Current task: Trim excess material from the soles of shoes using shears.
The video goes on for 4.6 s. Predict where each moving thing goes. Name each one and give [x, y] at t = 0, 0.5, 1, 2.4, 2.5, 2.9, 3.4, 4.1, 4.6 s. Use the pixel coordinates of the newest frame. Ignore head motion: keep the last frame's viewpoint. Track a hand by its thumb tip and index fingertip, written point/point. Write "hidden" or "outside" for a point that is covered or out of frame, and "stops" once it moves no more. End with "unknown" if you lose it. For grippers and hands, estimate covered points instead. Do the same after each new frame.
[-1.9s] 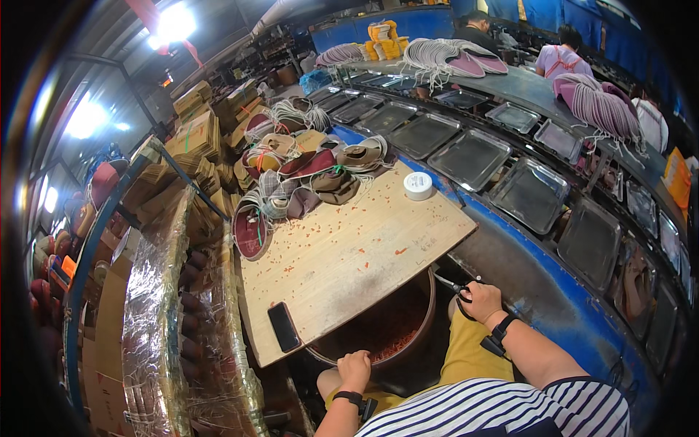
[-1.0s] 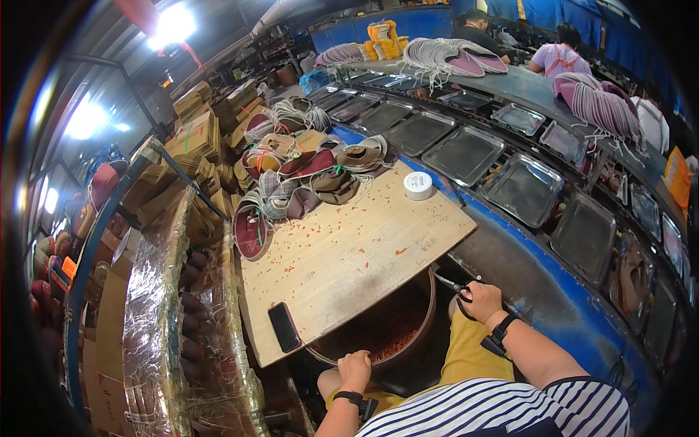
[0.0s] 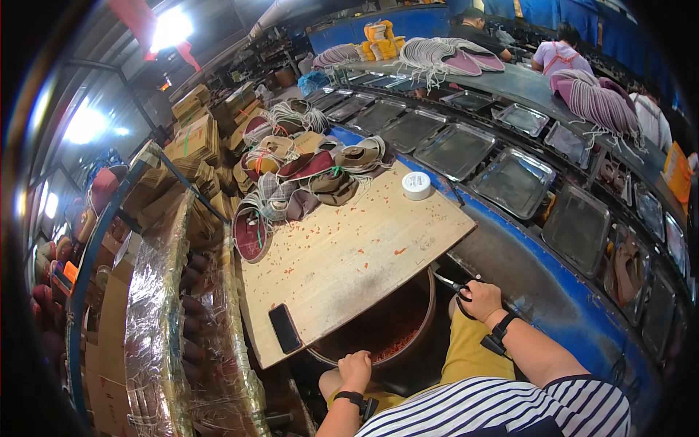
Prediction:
black-handled shears: [455, 286] [455, 287] [455, 288] [455, 290] [455, 291] [455, 293] [456, 293] [601, 259] [572, 250]
pair of brown bow flats: [626, 270] [626, 270] [626, 270] [626, 270] [626, 270] [626, 270] [626, 270] [603, 249] [574, 273]
right hand: [465, 292]/[471, 291] [464, 293]/[470, 290] [465, 294]/[470, 292] [463, 297]/[469, 295] [463, 297]/[469, 295] [461, 299]/[468, 297] [458, 302]/[467, 295] [601, 278]/[604, 266] [570, 260]/[576, 253]

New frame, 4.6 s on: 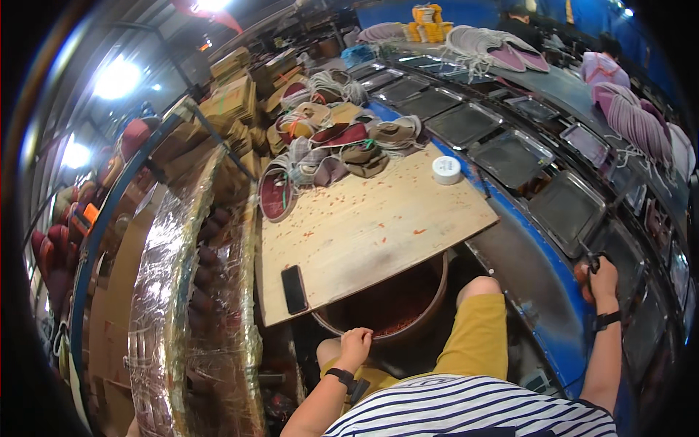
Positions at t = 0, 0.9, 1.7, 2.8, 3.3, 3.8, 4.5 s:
black-handled shears: [591, 259] [404, 335] [388, 321] [403, 321] [407, 344] [402, 350] [473, 287]
pair of brown bow flats: [587, 277] [373, 299] [353, 341] [363, 346] [336, 329] [341, 326] [362, 304]
left hand: [368, 333]/[369, 333] [386, 311]/[379, 316] [348, 341]/[357, 338] [356, 347]/[368, 345] [335, 328]/[347, 323] [343, 330]/[354, 328] [397, 345]/[381, 343]
right hand: [587, 269]/[594, 262] [418, 334]/[419, 326] [388, 339]/[404, 323] [401, 333]/[420, 327] [411, 362]/[426, 343] [406, 367]/[419, 348] [473, 297]/[483, 292]

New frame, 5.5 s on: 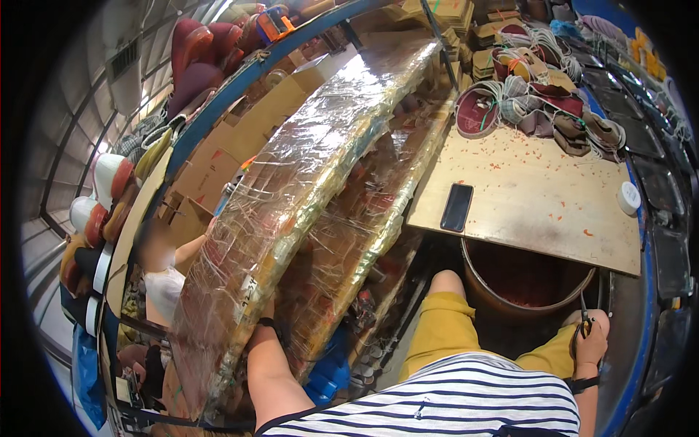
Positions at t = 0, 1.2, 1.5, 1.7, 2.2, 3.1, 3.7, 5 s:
left hand: [283, 287]/[267, 283] [481, 293]/[484, 280] [487, 311]/[499, 295] stops

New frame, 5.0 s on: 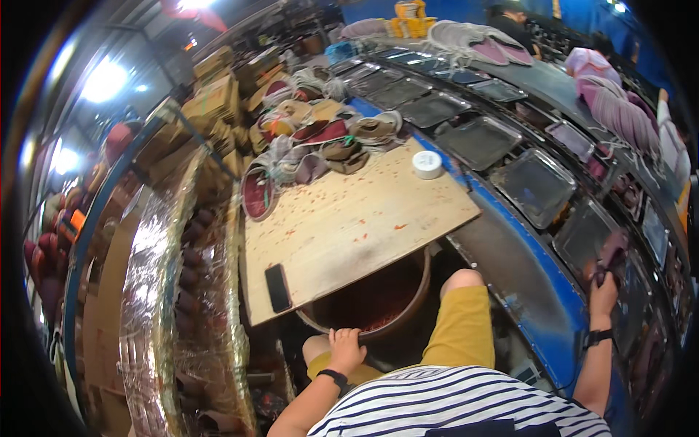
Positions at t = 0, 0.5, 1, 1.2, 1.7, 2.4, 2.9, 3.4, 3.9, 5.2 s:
black-handled shears: [600, 273] [362, 324] [390, 321] [394, 331] [403, 306] [373, 321] [387, 316] [390, 337] [394, 340] [449, 296]
pair of mauve bow flats: [607, 258] [328, 299] [341, 294] [348, 299] [337, 314] [333, 337] [335, 340] [310, 323] [310, 324] [304, 311]
left hand: [364, 347]/[359, 331] [357, 320]/[355, 312] [363, 311]/[366, 305] [379, 297]/[373, 306] [345, 314]/[353, 311] [337, 337]/[346, 331] [337, 340]/[346, 336] [312, 324]/[324, 322] [312, 323]/[324, 322] [364, 344]/[348, 342]
right hand: [594, 277]/[603, 277] [380, 320]/[379, 311] [403, 316]/[397, 305] [410, 330]/[408, 322] [401, 325]/[414, 308] [373, 341]/[389, 323] [386, 332]/[407, 321] [390, 353]/[409, 338] [393, 356]/[411, 341] [453, 305]/[462, 297]

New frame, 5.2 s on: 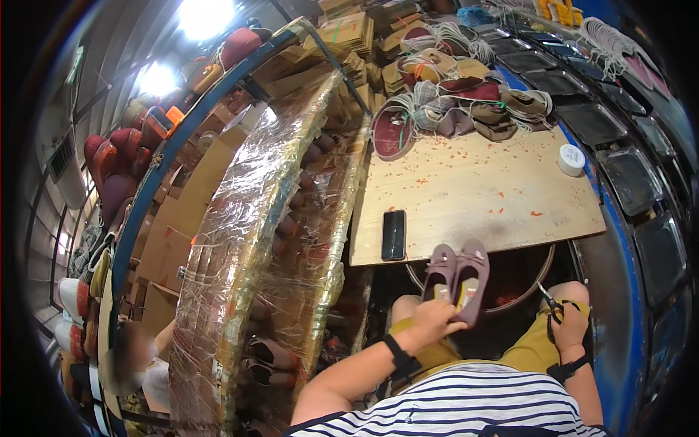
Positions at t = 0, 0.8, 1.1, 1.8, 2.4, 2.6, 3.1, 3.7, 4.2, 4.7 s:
black-handled shears: [552, 304] [548, 301] [547, 303] hidden hidden hidden [622, 319] [491, 322] [524, 302] [489, 301]
pair of mauve bow flats: hidden hidden hidden hidden hidden hidden [632, 278] [488, 276] [482, 272] [452, 306]
left hand: [464, 323]/[450, 316] [313, 263]/[308, 259] [434, 292]/[433, 288] [454, 313]/[455, 305] [446, 311]/[447, 305] [449, 312]/[450, 306] [457, 310]/[458, 304] [456, 295]/[453, 294] [474, 281]/[464, 285] [438, 305]/[441, 307]

